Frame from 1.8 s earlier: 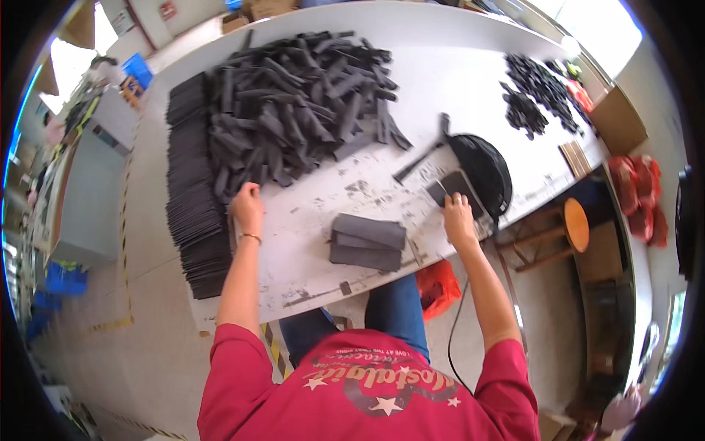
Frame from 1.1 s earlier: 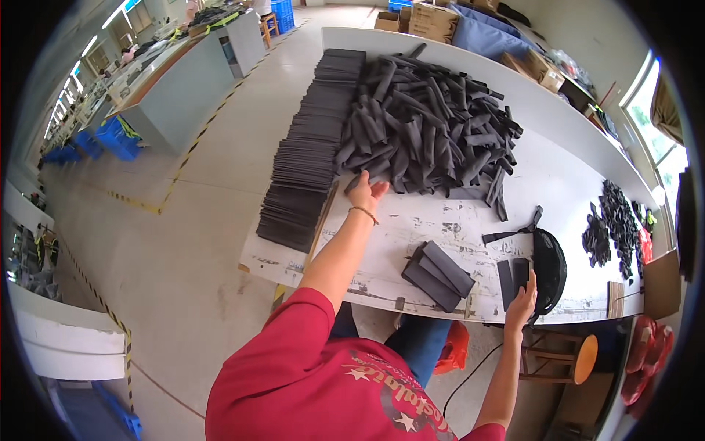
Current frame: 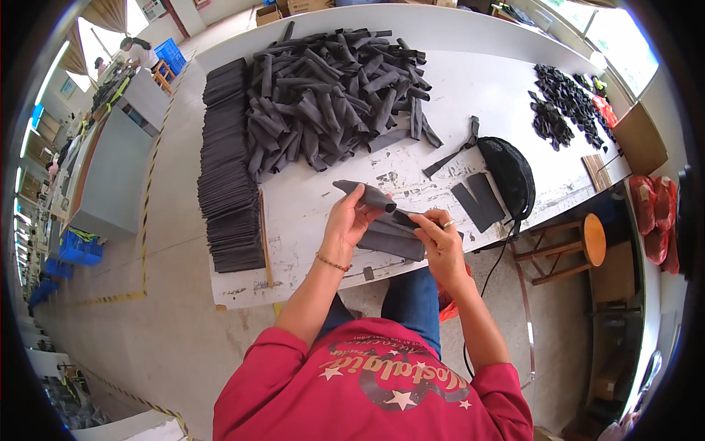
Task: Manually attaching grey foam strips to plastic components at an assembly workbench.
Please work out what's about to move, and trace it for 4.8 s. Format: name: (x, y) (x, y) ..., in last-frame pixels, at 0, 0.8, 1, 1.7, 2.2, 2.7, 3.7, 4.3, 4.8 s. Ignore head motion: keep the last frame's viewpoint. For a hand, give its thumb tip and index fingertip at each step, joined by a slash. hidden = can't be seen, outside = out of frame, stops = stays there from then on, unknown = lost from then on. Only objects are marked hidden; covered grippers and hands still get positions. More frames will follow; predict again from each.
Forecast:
grey fabric sleeve: (365, 194) (375, 194) (362, 195) (367, 210) (368, 205) (366, 205) (326, 189) (375, 187) (388, 182)
left hand: (360, 185)/(371, 188) (378, 191)/(385, 183) (385, 190)/(399, 192) (389, 201)/(405, 201) (380, 195)/(398, 190) (380, 196)/(396, 189) (328, 173)/(348, 164) (359, 189)/(376, 189) (382, 193)/(386, 192)
right hand: (419, 232)/(414, 217) (414, 231)/(421, 203) (402, 239)/(410, 217) (408, 241)/(412, 228) (408, 232)/(411, 229) (405, 231)/(407, 226) (438, 204)/(431, 208) (410, 215)/(409, 207) (418, 212)/(412, 209)

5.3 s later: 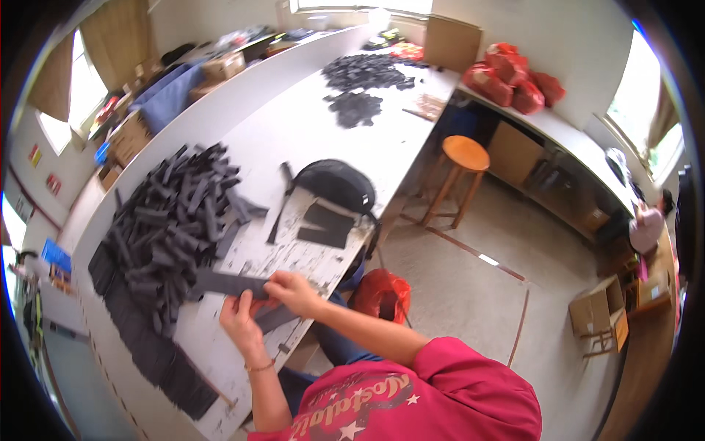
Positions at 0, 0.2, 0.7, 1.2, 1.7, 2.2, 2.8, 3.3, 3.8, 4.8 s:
grey fabric sleeve: (235, 286) (243, 273) (243, 278) (240, 276) (236, 278) (249, 257) (249, 264) (223, 292) (230, 293) (248, 294)
left hand: (247, 291)/(246, 287) (255, 280)/(255, 280) (255, 285)/(256, 281) (249, 283)/(253, 281) (246, 285)/(248, 282) (249, 289)/(259, 288) (240, 293)/(254, 287) (213, 281)/(230, 287) (225, 280)/(245, 291) (236, 281)/(256, 287)
right hand: (266, 285)/(268, 290) (288, 282)/(282, 280) (277, 288)/(273, 278) (279, 291)/(274, 280) (278, 279)/(272, 277) (277, 269)/(275, 275) (272, 281)/(270, 289) (264, 300)/(262, 296) (261, 308)/(256, 304) (271, 297)/(265, 294)

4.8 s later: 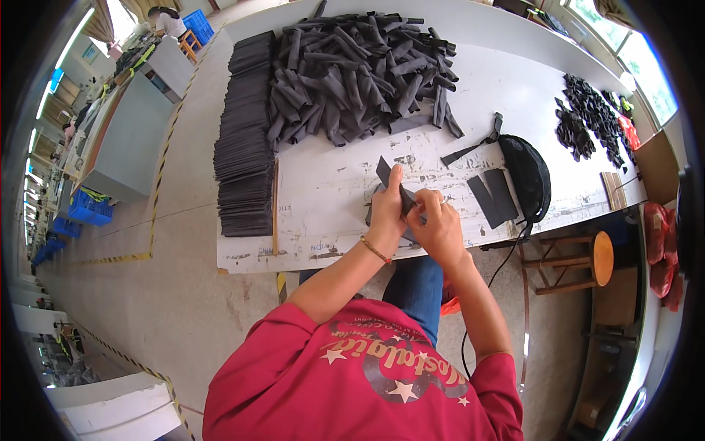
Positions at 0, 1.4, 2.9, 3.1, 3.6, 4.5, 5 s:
grey fabric sleeve: (397, 187) (364, 153) (377, 167) (390, 176) (390, 175) (403, 196) (400, 216)
left hand: (395, 166)/(404, 187) (380, 140)/(369, 151) (388, 151)/(379, 156) (382, 164)/(385, 169) (384, 168)/(385, 165) (401, 181)/(406, 179) (406, 186)/(409, 190)
right hand: (417, 209)/(418, 203) (436, 215)/(434, 209) (410, 202)/(413, 198) (415, 207)/(416, 202) (432, 195)/(425, 193) (419, 196)/(421, 189) (405, 203)/(405, 200)

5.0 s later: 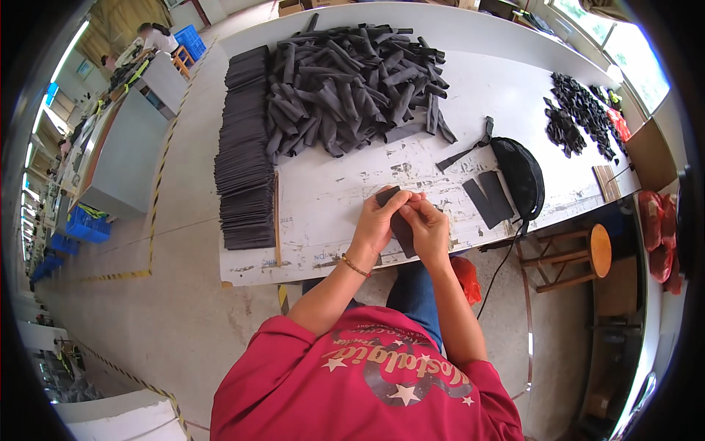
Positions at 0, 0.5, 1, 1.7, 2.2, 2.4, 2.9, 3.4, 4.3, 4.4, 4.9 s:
grey fabric sleeve: (400, 222) (379, 209) (397, 193) (411, 209) stops
grey fabric sleeve: hidden hidden hidden hidden hidden hidden (318, 175) (329, 154) (312, 153) (309, 150) hidden
flat dark insert strip: (480, 204) (480, 204) (480, 204) (480, 204) (470, 192) (478, 198) (481, 207) (481, 165) (638, 160) (629, 142) (627, 86)
left hand: (405, 192)/(407, 196) (346, 169)/(352, 173) (361, 162)/(373, 160) (364, 187)/(356, 185) (327, 125)/(320, 128) (326, 127)/(323, 125) (317, 170)/(314, 165) (332, 154)/(339, 153) (308, 144)/(314, 141) (308, 143)/(312, 141) (311, 100)/(309, 108)
right hand: (403, 208)/(403, 205) (417, 220)/(416, 219) (424, 198)/(423, 197) (456, 222)/(462, 224) (474, 218)/(475, 212) (473, 216)/(475, 210) (463, 209)/(468, 206) (467, 189)/(468, 175) (621, 188)/(629, 197) (620, 170)/(630, 169) (627, 111)/(633, 98)

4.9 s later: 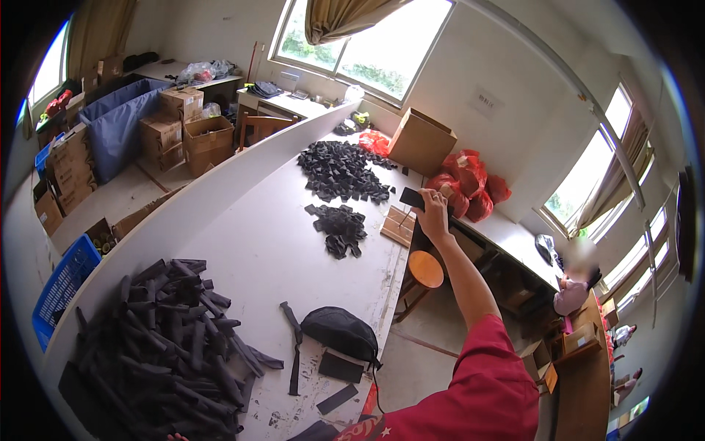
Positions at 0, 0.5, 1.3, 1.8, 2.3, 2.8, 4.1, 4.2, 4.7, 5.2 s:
grey fabric sleeve: hidden hidden (204, 403) (265, 388) (253, 407) (261, 422) outside outside outside outside
flat dark insert strip: (415, 200) (432, 213) (364, 310) (349, 406) (338, 412) (338, 437) outside outside hidden hidden
left hand: (180, 437)/(181, 438) outside (195, 412)/(197, 404) (294, 405)/(284, 397) (271, 420)/(269, 411) (273, 435)/(272, 427) outside outside outside outside
right hand: (413, 209)/(419, 192) (429, 220)/(433, 209) (359, 318)/(358, 292) (328, 401)/(323, 391) (335, 406)/(322, 387) (334, 433)/(321, 422) outside outside stops

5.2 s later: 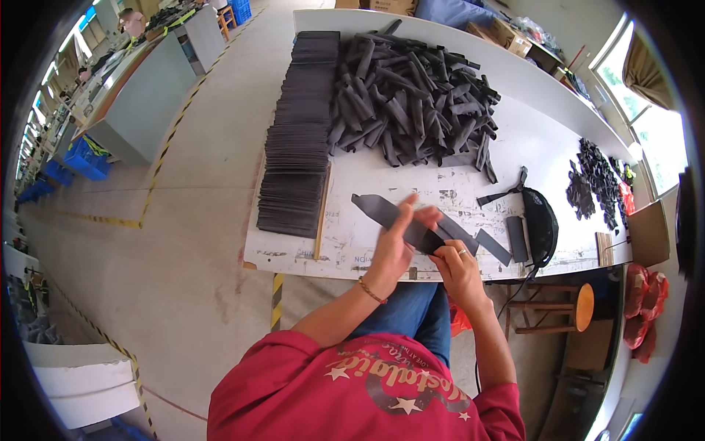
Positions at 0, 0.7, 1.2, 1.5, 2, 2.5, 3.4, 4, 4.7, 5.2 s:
grey fabric sleeve: (399, 223) (393, 212) (394, 208) (384, 202) (398, 221) (456, 234) (451, 225) (451, 225) (451, 225) hidden
grey fabric sleeve: hidden hidden hidden hidden hidden hidden (372, 152) (396, 185) (406, 193) (412, 200)
flat dark insert strip: (493, 247) (493, 247) (493, 247) (493, 247) (493, 247) (493, 247) (485, 247) (465, 233) (455, 238) (461, 236)
left hand: (408, 206)/(425, 206) (407, 205)/(423, 203) (405, 200)/(422, 198) (392, 190)/(410, 185) (377, 192)/(385, 190) (386, 174)/(387, 170) (373, 148)/(368, 150) (395, 187)/(404, 186) (407, 195)/(413, 195) (423, 208)/(422, 199)
right hand: (435, 258)/(441, 252) (429, 245)/(433, 241) (426, 240)/(431, 236) (437, 228)/(436, 230) (427, 236)/(430, 234) (476, 250)/(473, 253) (484, 257)/(485, 250) (462, 244)/(471, 235) (443, 242)/(449, 225) (443, 235)/(451, 217)

